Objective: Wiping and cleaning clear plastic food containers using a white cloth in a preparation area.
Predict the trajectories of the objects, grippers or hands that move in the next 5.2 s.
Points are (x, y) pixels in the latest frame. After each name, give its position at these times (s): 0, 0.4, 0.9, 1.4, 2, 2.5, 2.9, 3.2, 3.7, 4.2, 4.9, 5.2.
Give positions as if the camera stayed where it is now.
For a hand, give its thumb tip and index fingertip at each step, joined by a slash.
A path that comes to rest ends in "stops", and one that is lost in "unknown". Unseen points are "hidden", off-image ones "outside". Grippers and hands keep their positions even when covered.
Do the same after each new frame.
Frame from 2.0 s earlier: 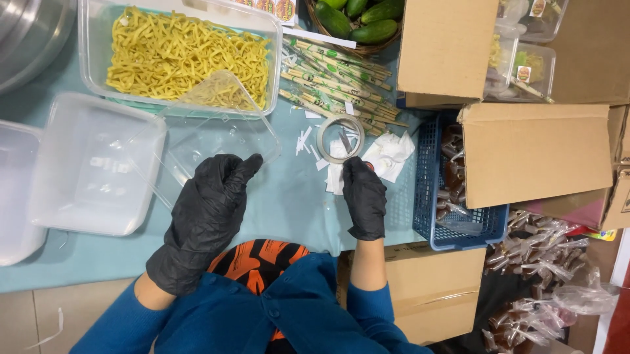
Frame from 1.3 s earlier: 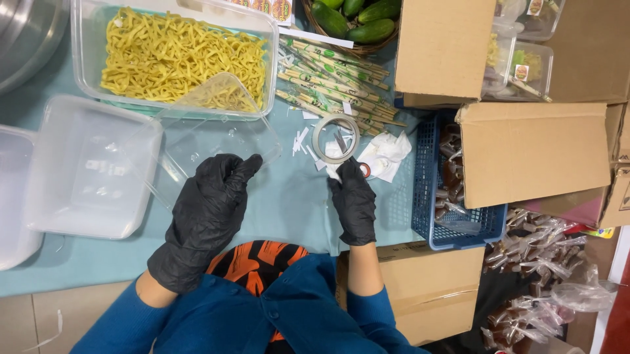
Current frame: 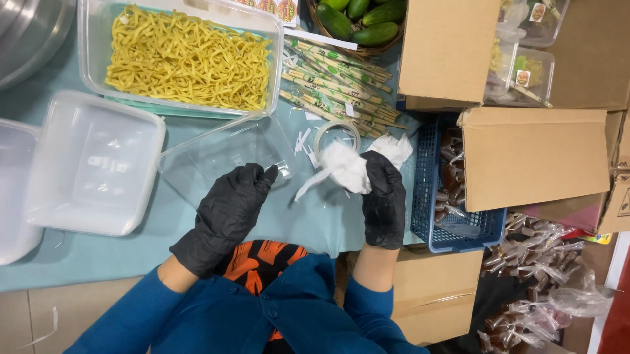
white wiping tissue: (346, 168) (356, 182) (329, 165) (295, 150) (281, 150) (284, 153) (300, 173) (308, 161) (305, 154) (303, 159) (348, 147) (337, 148)
thin strip of white tissue: (310, 184) (310, 171) (303, 143) (262, 121) (345, 138) (357, 122) stops
left hand: (250, 190)/(272, 166) (250, 198)/(274, 175) (320, 201)/(318, 180) (300, 166)/(295, 166) (280, 156)/(277, 159) (285, 154)/(280, 160) (300, 172)/(298, 169) (297, 171)/(299, 167) (308, 170)/(301, 159) (298, 163)/(294, 149) (252, 206)/(251, 173) (209, 187)/(179, 165)
right hand: (383, 174)/(369, 156) (393, 185)/(380, 158) (369, 165)/(356, 152) (311, 173)/(339, 146) (383, 151)/(386, 153) (392, 144)/(430, 124) (319, 185)/(319, 164) (312, 168)/(318, 155) (315, 165)/(338, 154) (298, 158)/(314, 138) (349, 151)/(361, 147) (340, 146)/(352, 143)

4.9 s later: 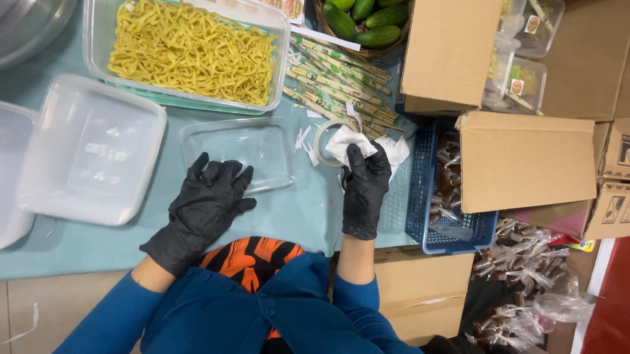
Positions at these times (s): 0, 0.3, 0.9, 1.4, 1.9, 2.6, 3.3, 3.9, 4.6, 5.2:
clear plastic food container: (237, 157) (237, 157) (265, 166) (281, 157) (292, 157) (302, 160) (294, 153) (301, 149) (302, 148) (296, 153)
white wiping tissue: (348, 145) (338, 145) (316, 156) (304, 134) (297, 130) (277, 138) (258, 177) (305, 131) (323, 117) (293, 155)
left hand: (250, 200)/(250, 167) (208, 179)/(178, 155) (214, 164)/(208, 140) (234, 151)/(226, 128) (248, 150)/(242, 127) (250, 150)/(249, 130) (238, 137)/(235, 111) (246, 146)/(244, 117) (261, 145)/(250, 126) (250, 133)/(243, 126)
right hand: (349, 149)/(362, 145) (341, 143)/(353, 140) (314, 157)/(322, 155) (301, 147)/(302, 128) (293, 144)/(299, 123) (279, 147)/(281, 125) (273, 181)/(255, 174) (309, 137)/(311, 116) (322, 136)/(321, 117) (296, 173)/(289, 153)

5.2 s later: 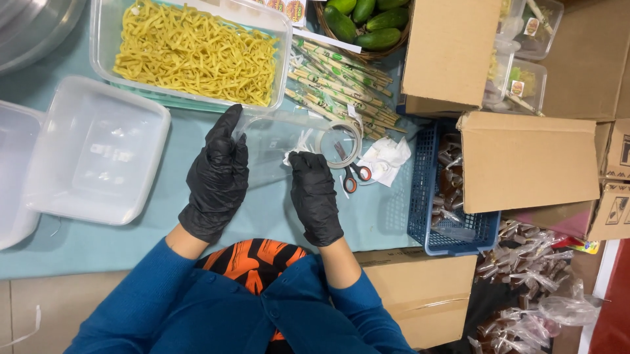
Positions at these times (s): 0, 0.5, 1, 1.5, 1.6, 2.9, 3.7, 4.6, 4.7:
clear plastic food container: (296, 152) (302, 154) (310, 154) (305, 149) (305, 149) (247, 185) (281, 159) (295, 155) (296, 154)
white wiping tissue: (293, 156) (288, 144) (282, 130) (306, 119) (314, 119) (281, 119) (260, 155) (255, 145) (253, 149)
left hand: (250, 133)/(243, 126) (250, 144)/(249, 118) (263, 145)/(257, 116) (261, 153)/(252, 123) (260, 154)/(251, 125) (214, 171)/(204, 145) (228, 146)/(229, 130) (250, 142)/(247, 127) (247, 142)/(243, 126)
right hand: (296, 174)/(290, 154) (257, 182)/(250, 167) (293, 144)/(300, 129) (317, 143)/(326, 123) (326, 141)/(335, 122) (274, 116)/(286, 94) (267, 181)/(257, 158) (244, 158)/(250, 127) (244, 162)/(248, 127)

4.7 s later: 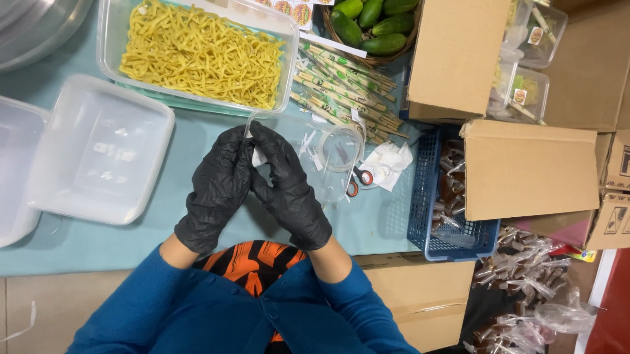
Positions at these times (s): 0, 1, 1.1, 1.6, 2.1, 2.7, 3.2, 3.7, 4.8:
clear plastic food container: (299, 158) (305, 161) (306, 160) (309, 157) (306, 157) (284, 139) (283, 141) (293, 152) (299, 146)
white wiping tissue: (258, 152) (268, 124) (268, 121) (263, 137) (248, 145) (259, 164) (301, 144) (262, 186) (260, 145)
left hand: (251, 145)/(247, 129) (256, 147)/(253, 131) (258, 150)/(254, 132) (263, 165)/(252, 140) (261, 148)/(257, 120) (225, 128)/(237, 99) (230, 125)/(237, 100) (242, 133)/(244, 111) (250, 136)/(255, 128)
right hand: (248, 165)/(253, 131) (262, 165)/(261, 134) (256, 164)/(263, 130) (244, 161)/(267, 127) (216, 190)/(242, 133) (263, 186)/(253, 160) (306, 165)/(296, 138) (281, 198)/(260, 176) (259, 181)/(250, 153)

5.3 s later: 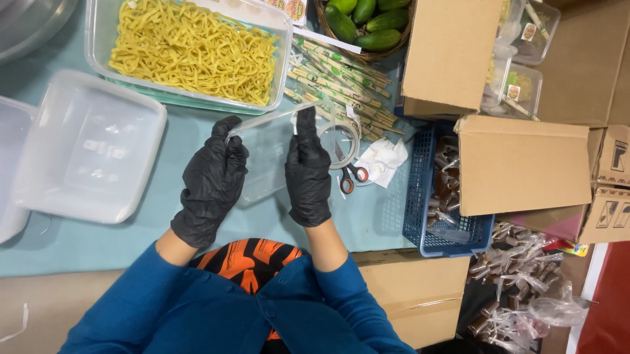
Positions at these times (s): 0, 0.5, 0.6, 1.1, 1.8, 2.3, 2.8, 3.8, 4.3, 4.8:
clear plastic food container: (282, 150) (294, 144) (295, 144) (282, 143) (282, 145) (289, 165) (277, 151) (275, 144) (275, 141) (266, 131)
white wiping tissue: (297, 122) (251, 136) (256, 134) (316, 121) (337, 135) (348, 183) (366, 183) (314, 121) (296, 159) (342, 142)
left hand: (236, 137)/(237, 121) (251, 140)/(241, 118) (253, 142)/(243, 117) (247, 164)/(233, 128) (239, 165)/(229, 133) (234, 168)/(230, 138) (211, 136)/(203, 101) (240, 120)/(242, 96) (222, 112)/(230, 86) (183, 103)/(185, 71)
right hand: (286, 133)/(297, 115) (251, 157)/(255, 135) (262, 152)/(266, 135) (339, 135)/(328, 123) (350, 154)/(332, 141) (355, 170)/(347, 162) (368, 180)/(372, 181) (330, 147)/(305, 124) (326, 173)/(295, 159) (350, 140)/(347, 126)

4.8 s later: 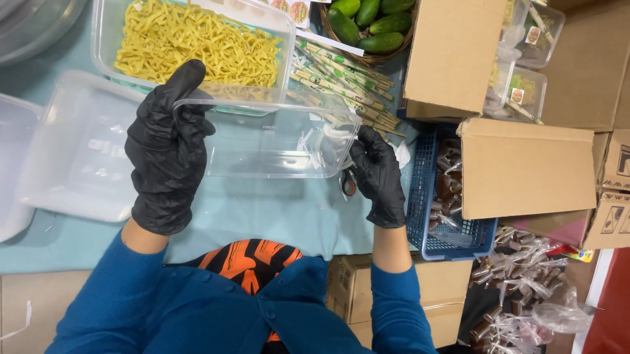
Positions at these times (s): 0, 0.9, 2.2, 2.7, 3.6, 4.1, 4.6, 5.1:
clear plastic food container: (268, 133) (282, 150) (293, 141) (293, 144) (291, 125) (293, 125) (297, 134) (296, 140)
white wiping tissue: (344, 145) (245, 177) (307, 155) (308, 145) (385, 138) (371, 154) (287, 147) (311, 139)
left hand: (186, 105)/(189, 72) (209, 137)/(209, 109) (246, 134)/(232, 112) (238, 138)/(234, 111) (232, 133)/(237, 99) (237, 138)/(239, 105) (251, 139)/(251, 108) (249, 135)/(233, 106)
right hand: (352, 143)/(349, 129) (269, 169)/(265, 171) (306, 179)/(306, 161) (306, 169)/(310, 161) (373, 155)/(381, 143) (358, 165)/(369, 151) (293, 160)/(291, 148) (302, 161)/(303, 153)

